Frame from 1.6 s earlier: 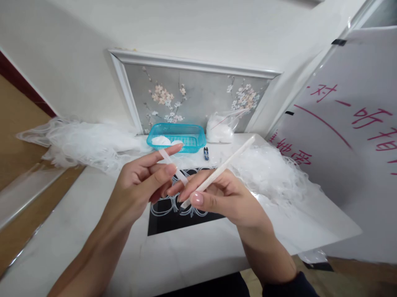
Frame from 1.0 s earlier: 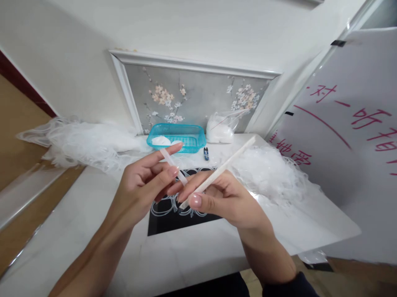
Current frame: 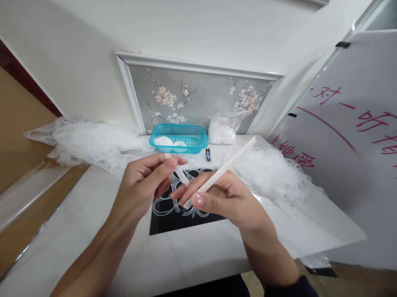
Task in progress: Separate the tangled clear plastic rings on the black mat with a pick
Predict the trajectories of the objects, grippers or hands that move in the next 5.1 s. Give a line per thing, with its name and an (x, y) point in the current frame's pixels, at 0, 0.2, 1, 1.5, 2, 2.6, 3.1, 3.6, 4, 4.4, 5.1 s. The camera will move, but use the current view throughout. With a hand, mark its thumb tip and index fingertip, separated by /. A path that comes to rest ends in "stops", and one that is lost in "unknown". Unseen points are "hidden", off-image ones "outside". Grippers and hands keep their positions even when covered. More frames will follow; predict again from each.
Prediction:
small bunch of clear plastic rings: (180, 172) (177, 176) (173, 177) (174, 176) (175, 174) (174, 174) (174, 174) (179, 177) (178, 178) (178, 178) (178, 183)
left hand: (176, 158)/(182, 165) (170, 160)/(174, 175) (163, 158)/(164, 176) (166, 156)/(165, 175) (164, 158)/(164, 176) (164, 158)/(164, 176) (165, 159)/(164, 178) (164, 158)/(163, 177) (160, 157)/(162, 175) (162, 158)/(162, 178) (166, 165)/(164, 183)
right hand: (190, 204)/(182, 206) (188, 202)/(180, 204) (185, 201)/(177, 198) (183, 200)/(174, 198) (181, 197)/(174, 199) (180, 198)/(174, 199) (178, 202)/(173, 203) (191, 190)/(184, 192) (190, 190)/(184, 191) (189, 192)/(183, 193) (187, 193)/(184, 194)

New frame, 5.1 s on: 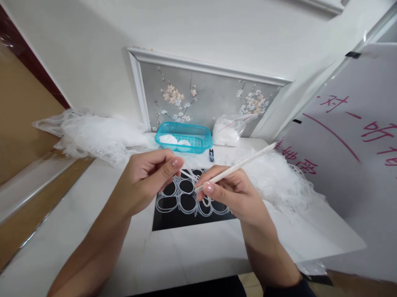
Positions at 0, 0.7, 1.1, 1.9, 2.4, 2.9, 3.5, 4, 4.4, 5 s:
white flat pick: (235, 167) (232, 167) (233, 165) (226, 167) (224, 164) (234, 156) (243, 150) (230, 155) (232, 154) (227, 153)
small bunch of clear plastic rings: (192, 178) (196, 200) (198, 190) (194, 197) (193, 189) (205, 177) (219, 177) (221, 179) (214, 175) (214, 174)
left hand: (181, 160)/(176, 178) (200, 182)/(203, 172) (195, 174)/(202, 185) (201, 176)/(194, 193) (198, 173)/(189, 186) (195, 178)/(187, 193) (203, 177)/(193, 190) (217, 189)/(200, 195) (207, 177)/(195, 188) (205, 175)/(196, 185)
right hand: (201, 188)/(197, 190) (211, 184)/(206, 187) (213, 179)/(208, 182) (203, 182)/(199, 188) (208, 172)/(203, 179) (238, 148)/(230, 156) (246, 139)/(237, 153) (232, 145)/(230, 159) (234, 145)/(234, 156) (226, 145)/(229, 154)

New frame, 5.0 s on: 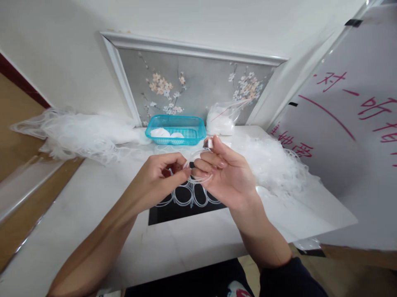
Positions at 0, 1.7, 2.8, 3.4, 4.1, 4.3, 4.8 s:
white flat pick: (210, 143) (193, 146) (232, 164) (238, 160) (234, 163) (211, 175) (180, 175)
small bunch of clear plastic rings: (199, 167) (192, 172) hidden hidden hidden hidden hidden
sheet of linked clear plastic rings: (189, 193) (189, 193) (189, 193) (189, 193) (189, 193) (183, 165) (162, 170)
left hand: (190, 169)/(182, 179) (204, 182)/(202, 153) unknown
right hand: (209, 134)/(212, 144) (195, 142)/(199, 156) (218, 163)/(214, 168) (223, 158)/(220, 165) (217, 164)/(215, 169) (196, 177)/(194, 180) (165, 186)/(165, 187)

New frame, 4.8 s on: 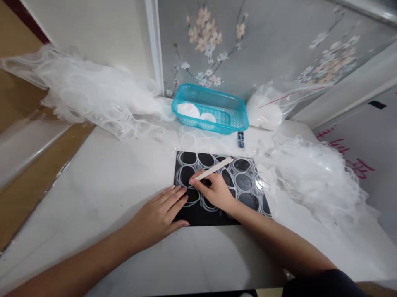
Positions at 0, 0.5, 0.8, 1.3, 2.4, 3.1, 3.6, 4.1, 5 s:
white flat pick: (212, 170) (216, 170) (216, 181) hidden (239, 179) (249, 183) (257, 185) (266, 186) (283, 188)
sheet of linked clear plastic rings: (222, 181) (221, 181) (222, 181) (216, 182) (220, 183) (220, 183) (213, 180) (216, 179) (210, 178)
left hand: (189, 223)/(188, 198) (191, 221)/(190, 199) (193, 222)/(191, 198) (201, 217)/(198, 195) (210, 214)/(207, 197) (218, 216)/(211, 196) (229, 214)/(224, 195) (234, 218)/(221, 198) (247, 215)/(242, 198)

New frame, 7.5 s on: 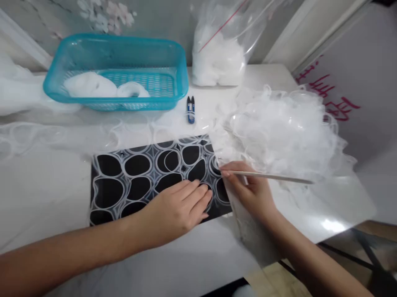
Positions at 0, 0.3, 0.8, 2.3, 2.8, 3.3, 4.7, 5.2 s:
white flat pick: (267, 176) (260, 176) (231, 211) (121, 173) (131, 162) (159, 173) (193, 162) (181, 170)
sheet of linked clear plastic rings: (158, 181) (158, 180) (153, 180) (144, 209) (135, 200) (149, 205) (145, 209) (152, 198)
left hand: (206, 212)/(210, 194) (218, 216)/(220, 185) (218, 219)/(215, 183) (118, 238)/(115, 203) (123, 252)/(119, 203) (139, 250)/(133, 201) (142, 238)/(141, 198) (160, 226)/(158, 187)
right hand: (227, 170)/(221, 170) (224, 173)/(219, 174) (227, 178)/(217, 173) (95, 192)/(96, 192) (106, 157)/(102, 158) (130, 189)/(131, 189) (164, 155)/(161, 158) (155, 178)/(153, 179)

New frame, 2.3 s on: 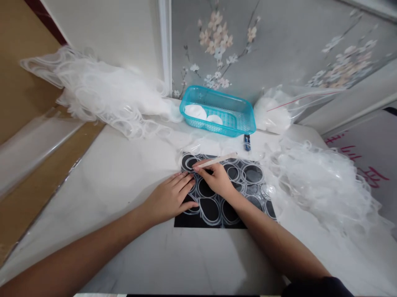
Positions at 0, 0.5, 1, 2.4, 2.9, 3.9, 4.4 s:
white flat pick: (215, 161) (228, 155) (240, 169) (272, 166) (252, 172) (253, 181) (369, 142)
sheet of linked clear plastic rings: (223, 190) (219, 181) (226, 189) (225, 190) (224, 187) (225, 188) (229, 190)
left hand: (199, 206)/(195, 182) (199, 218)/(196, 183) (215, 219)/(211, 184) (223, 209)/(217, 183) (230, 208)/(224, 182) stops
right hand: (195, 167)/(192, 168) (215, 148)/(207, 148) (216, 173)/(213, 174) (251, 157)/(244, 159) (233, 172)/(227, 173) (232, 176)/(225, 175) (320, 133)/(299, 131)

